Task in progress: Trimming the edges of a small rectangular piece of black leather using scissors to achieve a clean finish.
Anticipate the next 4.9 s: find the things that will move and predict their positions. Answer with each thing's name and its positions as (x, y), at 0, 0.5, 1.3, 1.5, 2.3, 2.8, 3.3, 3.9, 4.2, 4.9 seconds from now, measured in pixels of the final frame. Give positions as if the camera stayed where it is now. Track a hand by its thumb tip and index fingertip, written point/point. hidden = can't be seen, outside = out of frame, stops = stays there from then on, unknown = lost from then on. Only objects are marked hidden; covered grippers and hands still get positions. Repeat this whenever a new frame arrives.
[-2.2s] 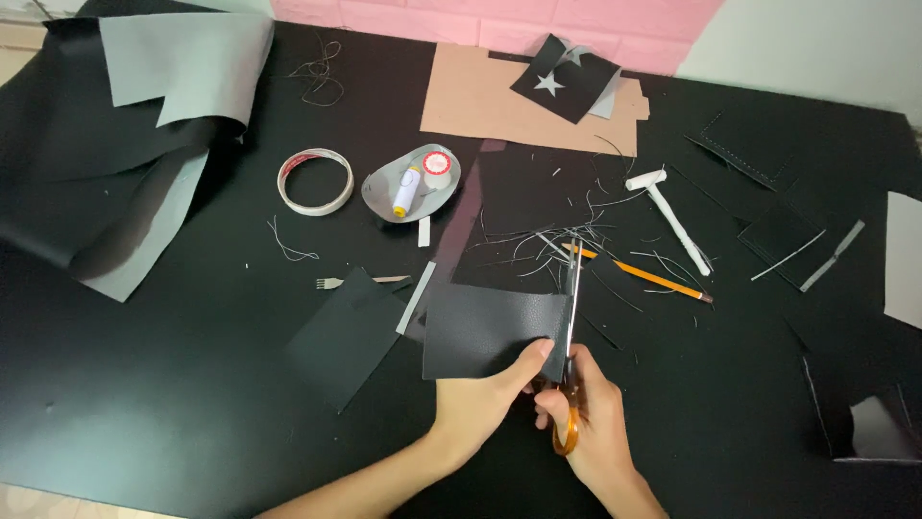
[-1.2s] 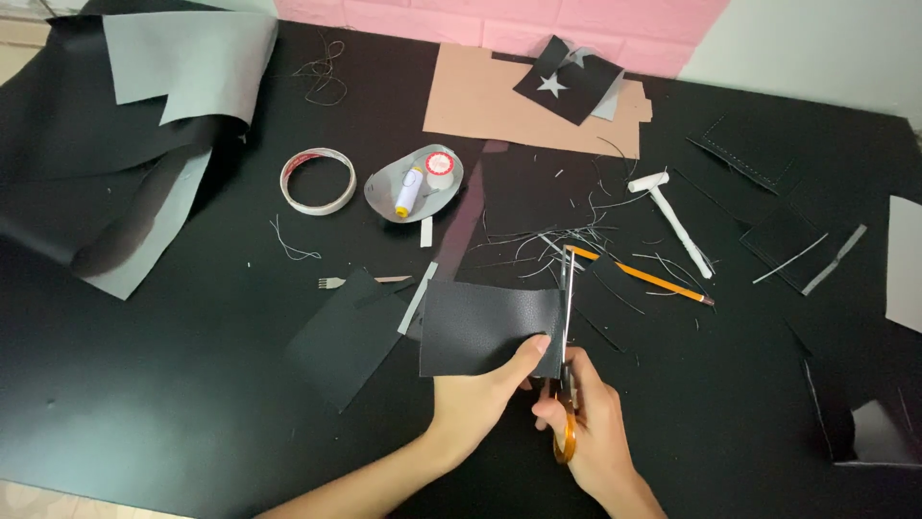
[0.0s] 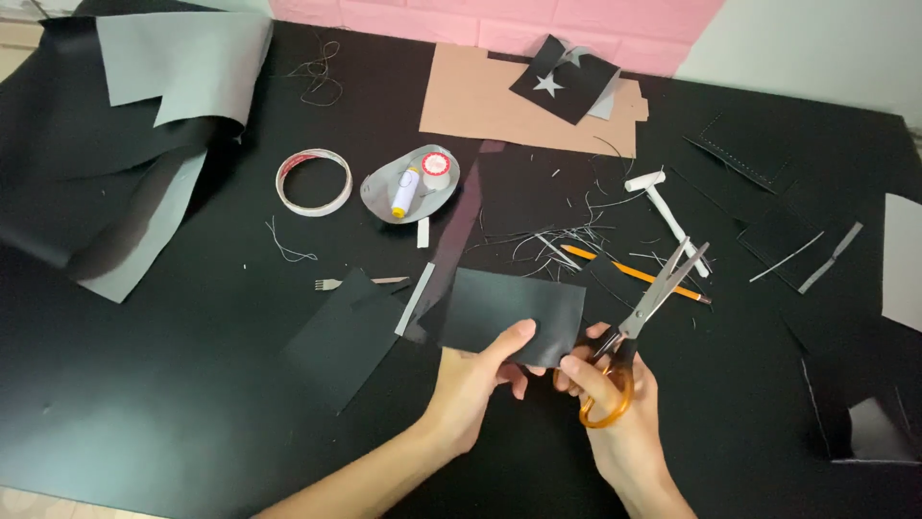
orange-handled scissors: (631, 329) (636, 324) (623, 307) (634, 307) (631, 314) stops
small black leather rectangle: (511, 319) (517, 314) (486, 343) (486, 343) (486, 343) (486, 343) (514, 383) (504, 389) (523, 382) (527, 369)
larger black leather rectangle: hidden hidden (485, 446) (482, 448) (478, 457) (502, 457) (504, 435) (506, 397) (520, 363) (522, 355)
left hand: (532, 324)/(527, 324) (547, 345)/(537, 339) (502, 468)/(510, 387) (488, 457)/(479, 396) (511, 457)/(501, 428) (534, 457)/(518, 438) (480, 370)/(473, 355) (478, 419)/(461, 362) (492, 382)/(484, 354) (473, 342)/(473, 363)
right hand: (568, 361)/(586, 334) (576, 356)/(592, 325) (636, 355)/(653, 307) (649, 352)/(668, 310) (624, 368)/(553, 309) (592, 362)/(537, 319) (549, 365)/(547, 375) (536, 383)/(543, 327) (555, 368)/(557, 366) (566, 356)/(564, 355)

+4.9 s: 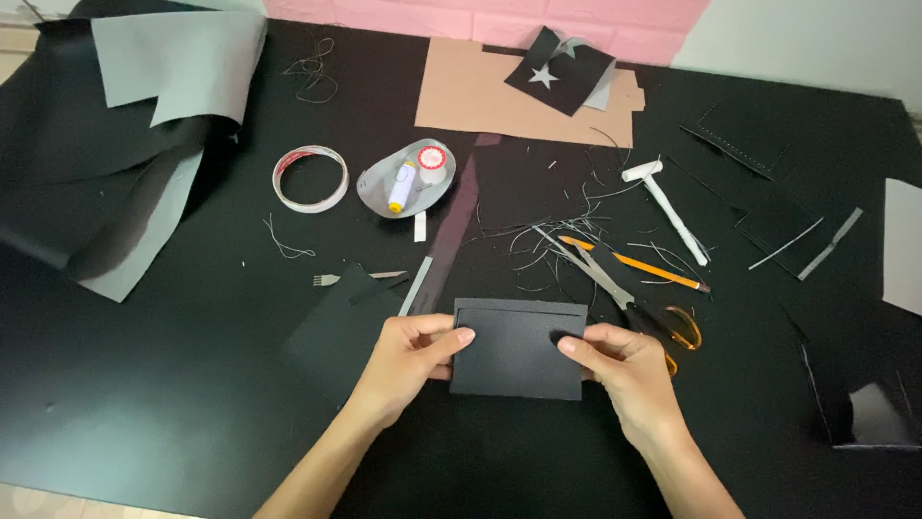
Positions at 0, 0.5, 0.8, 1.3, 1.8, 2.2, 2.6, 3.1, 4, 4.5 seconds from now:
orange-handled scissors: (625, 301) (625, 301) (625, 301) (625, 301) (625, 301) (625, 301) (628, 304) (641, 315) (555, 406) (551, 404)
small black leather rectangle: (519, 353) (520, 353) (523, 347) (525, 337) (545, 314) (534, 308) (505, 317) (467, 333) (452, 340) (450, 342)
larger black leather rectangle: (519, 345) (519, 345) (521, 340) (520, 334) (497, 355) (499, 369) (499, 369) (499, 369) hidden hidden
left hand: (470, 333)/(470, 353) (473, 334)/(443, 359) (469, 330)/(480, 324) (472, 342)/(468, 312) (487, 351)/(424, 356) (505, 343)/(481, 294) (487, 314)/(487, 282) (488, 278)/(481, 296) (497, 302)/(498, 286) (492, 307)/(493, 283)
right hand: (563, 345)/(561, 344) (563, 344)/(559, 344) (569, 341)/(563, 341) (562, 341)/(576, 365) (592, 326)/(594, 338) (542, 369)/(553, 345) (655, 358)/(665, 315) (648, 378)/(616, 331) (546, 471)/(544, 417) (534, 478)/(549, 419)

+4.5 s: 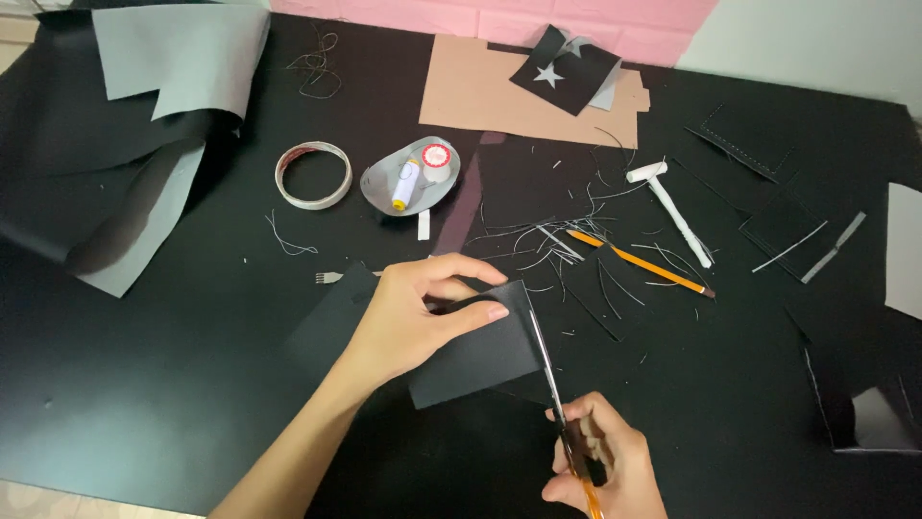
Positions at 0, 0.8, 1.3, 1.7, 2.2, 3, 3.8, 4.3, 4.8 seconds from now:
small black leather rectangle: (471, 347) (466, 355) (469, 353) (466, 354) (465, 355) (466, 357) (470, 365) (472, 373) (473, 374)
left hand: (501, 309)/(501, 285) (506, 329)/(432, 329) (507, 330)/(435, 331) (505, 329)/(432, 329) (506, 330)/(428, 319) (505, 334)/(430, 320) (511, 344)/(437, 327) (515, 356)/(444, 340) (518, 357)/(441, 334)
right hand: (539, 482)/(553, 422) (532, 480)/(550, 420) (542, 482)/(547, 424) (529, 484)/(548, 426) (533, 486)/(548, 427) (532, 483)/(550, 444) (528, 473)/(546, 436) (529, 471)/(541, 426) (527, 469)/(541, 435)

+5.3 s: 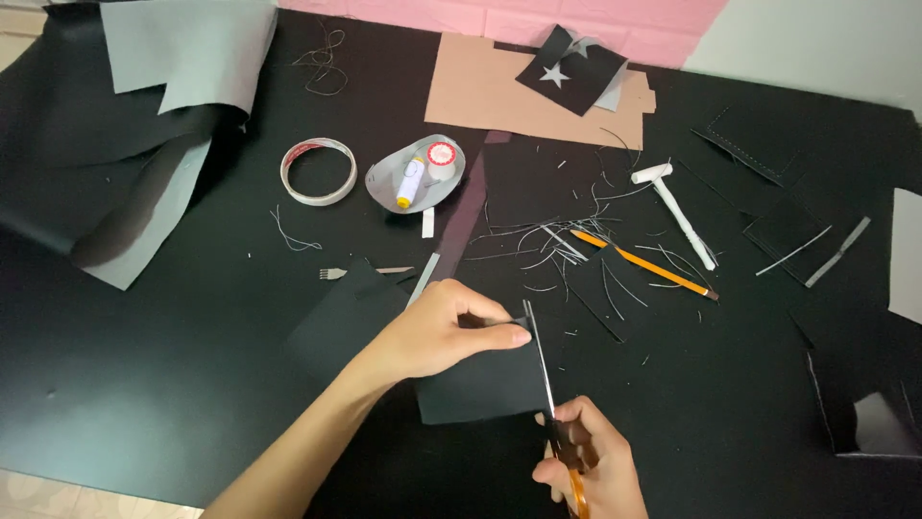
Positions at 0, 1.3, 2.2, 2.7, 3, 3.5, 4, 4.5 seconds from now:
orange-handled scissors: (552, 411) (586, 390) (547, 330) (690, 249) (607, 299) (604, 297) (599, 295) (656, 288)
small black leather rectangle: (480, 372) (495, 363) (473, 328) (487, 335) (503, 356) (491, 360) (496, 359) (544, 280)
left hand: (526, 333)/(456, 328) (531, 320)/(465, 326) (483, 277)/(482, 276) (491, 295)/(499, 291) (509, 305)/(526, 322) (526, 321)/(526, 322) (529, 328)/(530, 328) (507, 290)/(499, 268)
right hand: (536, 459)/(545, 428) (571, 423)/(559, 395) (571, 378)/(569, 329) (630, 268)/(659, 252) (546, 342)/(570, 308) (551, 341)/(574, 311) (546, 343)/(569, 308) (600, 306)/(619, 294)

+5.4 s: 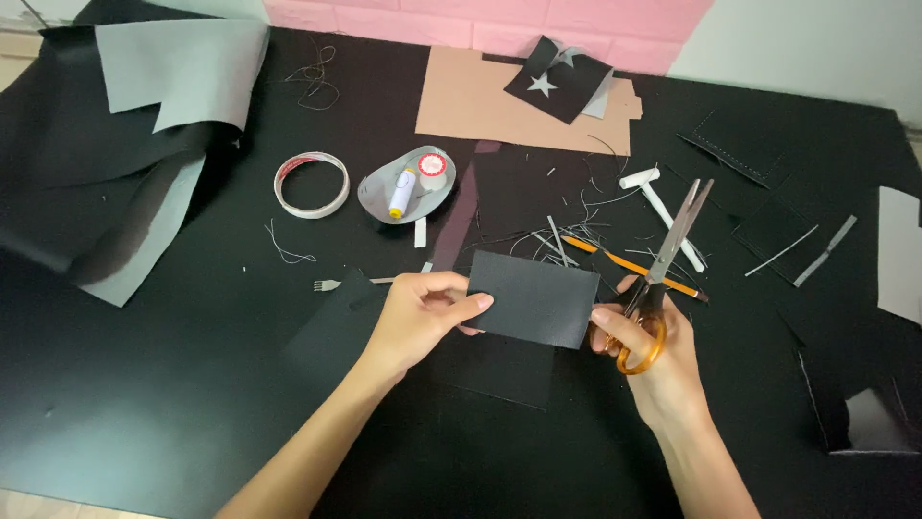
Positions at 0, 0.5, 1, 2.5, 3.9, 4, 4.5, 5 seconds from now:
orange-handled scissors: (654, 277) (647, 285) (599, 303) (536, 370) (536, 365) stops
small black leather rectangle: (530, 300) (526, 303) (473, 262) (461, 288) (462, 292) (462, 292) (474, 298) (470, 300)
left hand: (488, 300)/(461, 318) (521, 331)/(531, 316) (495, 305)/(502, 303) (506, 308)/(483, 289) (507, 311)/(487, 292) (507, 309)/(486, 287) (516, 317)/(498, 294) (502, 300)/(494, 298)
right hand: (598, 314)/(614, 288) (586, 316)/(608, 291) (585, 351)/(565, 314) (522, 416)/(505, 393) (506, 410)/(512, 389) stops

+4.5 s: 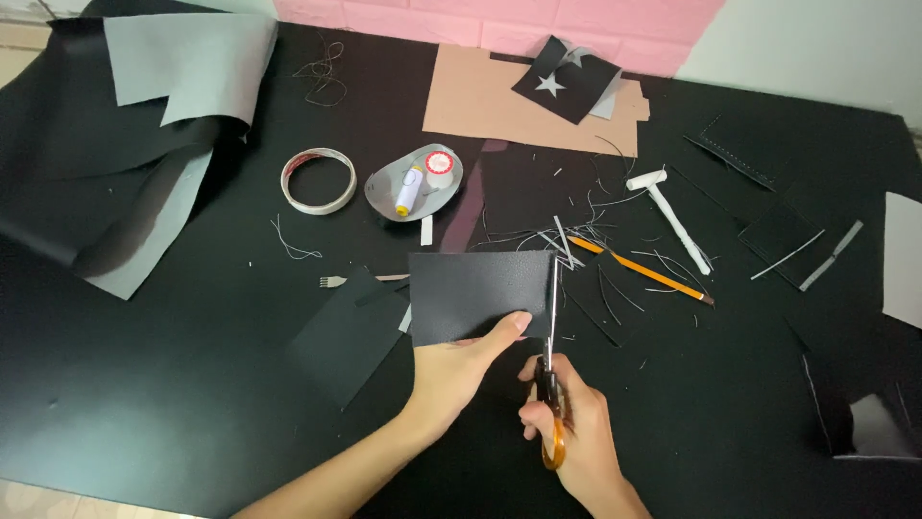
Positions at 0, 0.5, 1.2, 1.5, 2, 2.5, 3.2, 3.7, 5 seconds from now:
orange-handled scissors: (549, 360) (546, 364) (548, 362) (552, 361) (560, 358) (557, 356) (622, 314) (633, 301) (666, 318)
small black leather rectangle: (481, 297) (477, 299) (479, 305) (486, 310) (496, 314) (496, 310) (504, 310) (523, 286) (558, 287)
left hand: (524, 317)/(505, 294) (510, 300)/(502, 298) (511, 304)/(507, 311) (513, 312)/(493, 293) (524, 320)/(493, 302) (522, 313)/(508, 314) (530, 328)/(514, 319) (515, 307)/(507, 286) (521, 343)/(524, 280)
right hand: (520, 406)/(522, 385) (517, 407)/(520, 388) (518, 406)/(525, 389) (524, 402)/(526, 383) (535, 394)/(526, 364) (531, 386)/(527, 365) (606, 342)/(579, 325) (576, 340)/(595, 305) (584, 341)/(615, 320)

